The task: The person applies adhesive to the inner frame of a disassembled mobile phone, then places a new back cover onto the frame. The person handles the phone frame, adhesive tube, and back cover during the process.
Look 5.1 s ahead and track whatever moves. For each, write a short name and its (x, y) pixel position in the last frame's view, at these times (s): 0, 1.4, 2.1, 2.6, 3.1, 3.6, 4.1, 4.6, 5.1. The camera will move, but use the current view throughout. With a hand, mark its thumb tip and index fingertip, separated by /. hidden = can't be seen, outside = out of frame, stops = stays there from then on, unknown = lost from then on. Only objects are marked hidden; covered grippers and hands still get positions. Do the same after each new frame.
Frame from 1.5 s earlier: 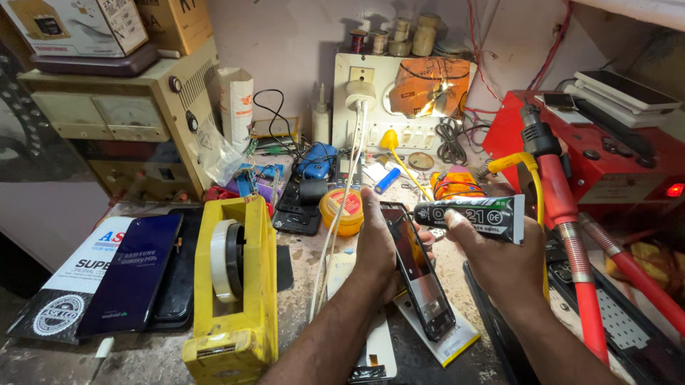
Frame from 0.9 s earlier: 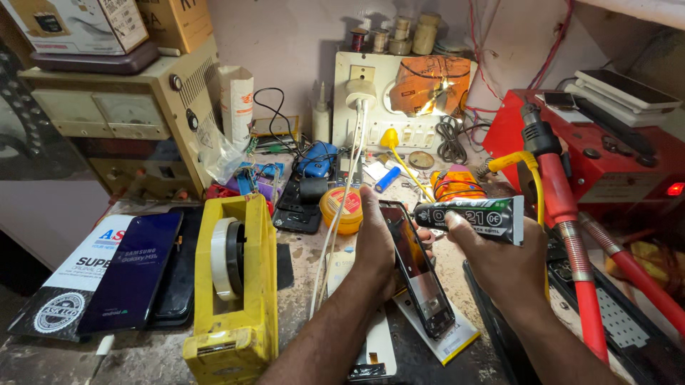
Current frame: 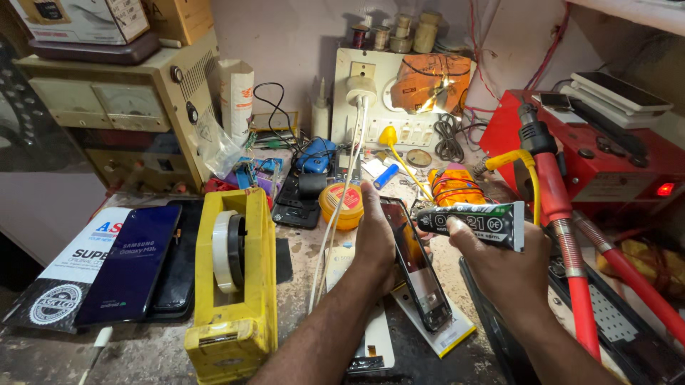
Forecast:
black phone frame: (414, 264) (424, 301) (404, 312) (420, 319) (421, 319) (418, 319) (417, 318) stops
black and green adhesive tube: (472, 224) (568, 320) (480, 319) (481, 348) (471, 349) (473, 344) (474, 342) (491, 336) (501, 332)
left hand: (361, 184)/(405, 209) (345, 290)/(361, 251) (337, 288)/(397, 269) (343, 290)/(405, 277) (344, 293)/(404, 278) (343, 291)/(402, 276) stops
right hand: (452, 227)/(456, 226) (555, 290)/(537, 273) (437, 317)/(442, 289) (430, 343)/(449, 318) (422, 341)/(444, 310) (423, 340)/(438, 320) (425, 343)/(428, 335) (439, 329)/(449, 315) (457, 316)/(473, 306)

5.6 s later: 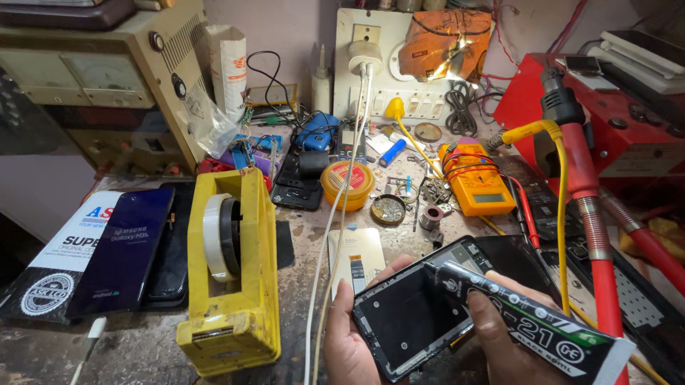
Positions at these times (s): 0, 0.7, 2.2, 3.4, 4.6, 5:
black phone frame: (425, 308) (426, 308) (432, 309) (437, 307) (452, 316) (430, 297)
black and green adhesive tube: (529, 319) (536, 316) (570, 302) (587, 298) (599, 277) (586, 297)
left hand: (340, 280)/(406, 256) (341, 279)/(409, 260) (342, 279)/(411, 261) (344, 280)/(415, 262) (335, 270)/(401, 275) (299, 276)/(385, 239)
right hand: (479, 297)/(500, 287) (482, 298)/(498, 275) (519, 275)/(539, 261) (531, 272)/(553, 258) (613, 261)/(573, 239) (573, 275)/(554, 255)

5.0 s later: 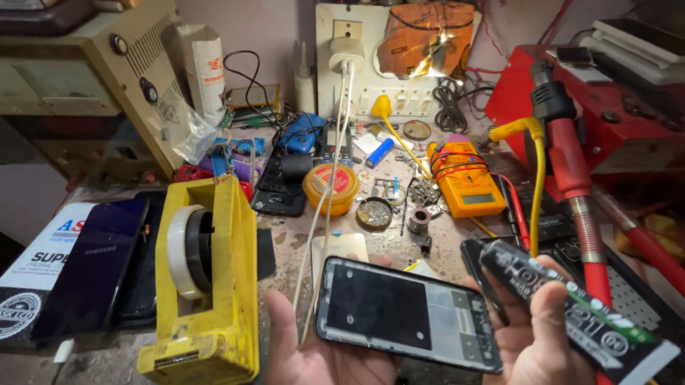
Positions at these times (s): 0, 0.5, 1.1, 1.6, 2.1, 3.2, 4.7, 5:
black phone frame: (407, 314) (371, 304) (354, 306) (353, 307) (356, 303) (349, 304) (282, 311) (294, 310)
black and green adhesive tube: (573, 310) (516, 313) (495, 308) (492, 314) (502, 283) (448, 270) (453, 294) (453, 294)
replacement phone cover panel with ASK branding: (338, 250) (338, 250) (338, 250) (338, 250) (338, 250) hidden (344, 295) (360, 302)
left hand: (265, 296)/(359, 252) (312, 264)/(383, 263) (306, 256)/(371, 258) (310, 255)/(376, 258) (306, 260)/(376, 257) (298, 269)/(354, 251) (214, 283)/(273, 251) (232, 282)/(284, 252)
right hand: (559, 287)/(539, 263) (525, 310)/(512, 289) (493, 303)/(488, 295) (496, 314)/(486, 301) (568, 285)/(505, 265) (446, 313)/(455, 282) (376, 295)/(379, 253) (369, 288)/(356, 271)

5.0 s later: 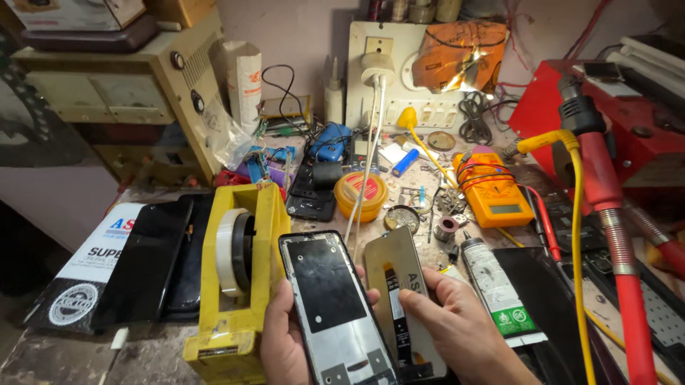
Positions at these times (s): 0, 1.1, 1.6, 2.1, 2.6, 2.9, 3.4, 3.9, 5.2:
black phone frame: (334, 312) (366, 298) (410, 289) (402, 297) (382, 258) (455, 292) (452, 293) (456, 293) (369, 231)
replacement phone cover panel with ASK branding: (405, 305) (481, 250) (481, 253) (522, 224) (625, 225) (587, 224) (588, 218) (591, 221) (544, 271)
left hand: (280, 283)/(324, 257) (305, 257)/(373, 245) (376, 242)/(441, 248) (354, 228)/(424, 253) (351, 208)/(391, 203) (462, 320)/(490, 228) (461, 315)/(485, 234) (464, 318)/(481, 238) (316, 188)/(381, 180)
right hand: (403, 296)/(389, 279) (493, 268)/(476, 227) (487, 271)/(478, 227) (525, 238)/(513, 204) (628, 264)/(641, 199) (584, 250)/(565, 199) (564, 255)/(577, 198) (567, 254)/(578, 200) (521, 321)/(542, 241)

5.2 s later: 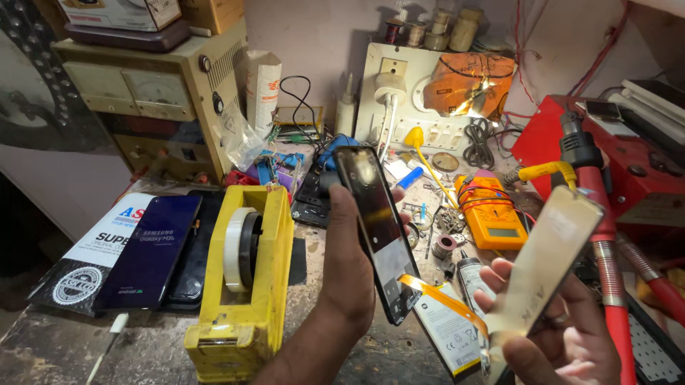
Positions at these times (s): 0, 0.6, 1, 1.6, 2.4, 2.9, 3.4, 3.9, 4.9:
black phone frame: (378, 235) (427, 259) (442, 268) (443, 269) (424, 269) (412, 266) (391, 260) (391, 261) (397, 261)
replacement phone cover panel with ASK branding: (539, 283) (492, 264) (473, 268) (458, 270) (431, 264) (414, 264) (390, 257) (391, 259) (397, 259)
left hand: (334, 191)/(392, 189) (426, 228)/(401, 179) (440, 232)/(423, 185) (442, 235)/(417, 190) (394, 219)/(448, 236) (359, 208)/(431, 223) (311, 201)/(399, 210) (369, 204)/(414, 220) (399, 221)/(400, 213)
right hand: (515, 331)/(539, 259) (489, 303)/(498, 243) (467, 314)/(475, 245) (456, 309)/(469, 240) (413, 306)/(457, 233) (450, 279)/(462, 238) (450, 324)/(448, 289) (437, 322)/(445, 290) (433, 310)/(420, 302)

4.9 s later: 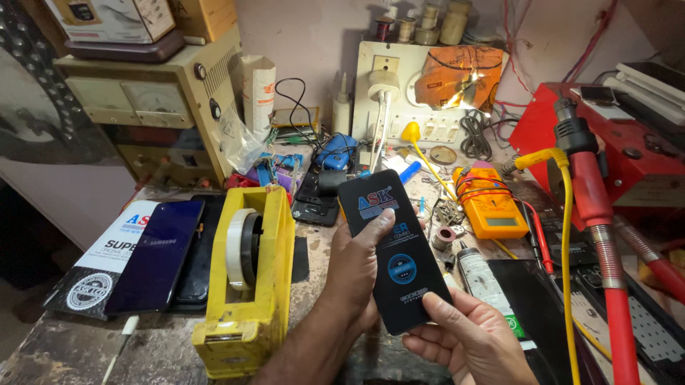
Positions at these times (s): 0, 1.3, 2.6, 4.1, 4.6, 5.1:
black phone frame: (394, 252) (419, 283) (418, 278) (414, 247) (413, 252) (416, 253)
replacement phone cover panel with ASK branding: (394, 250) (419, 281) (418, 276) (414, 245) (413, 250) (416, 251)
left hand: (392, 213)/(394, 205) (409, 216)/(417, 211) (402, 225)/(403, 207) (407, 228)/(393, 201) (407, 230)/(395, 203) (409, 239)/(399, 219)
right hand: (433, 299)/(420, 291) (450, 220)/(439, 217) (438, 254)/(427, 236) (455, 276)/(442, 277) stops

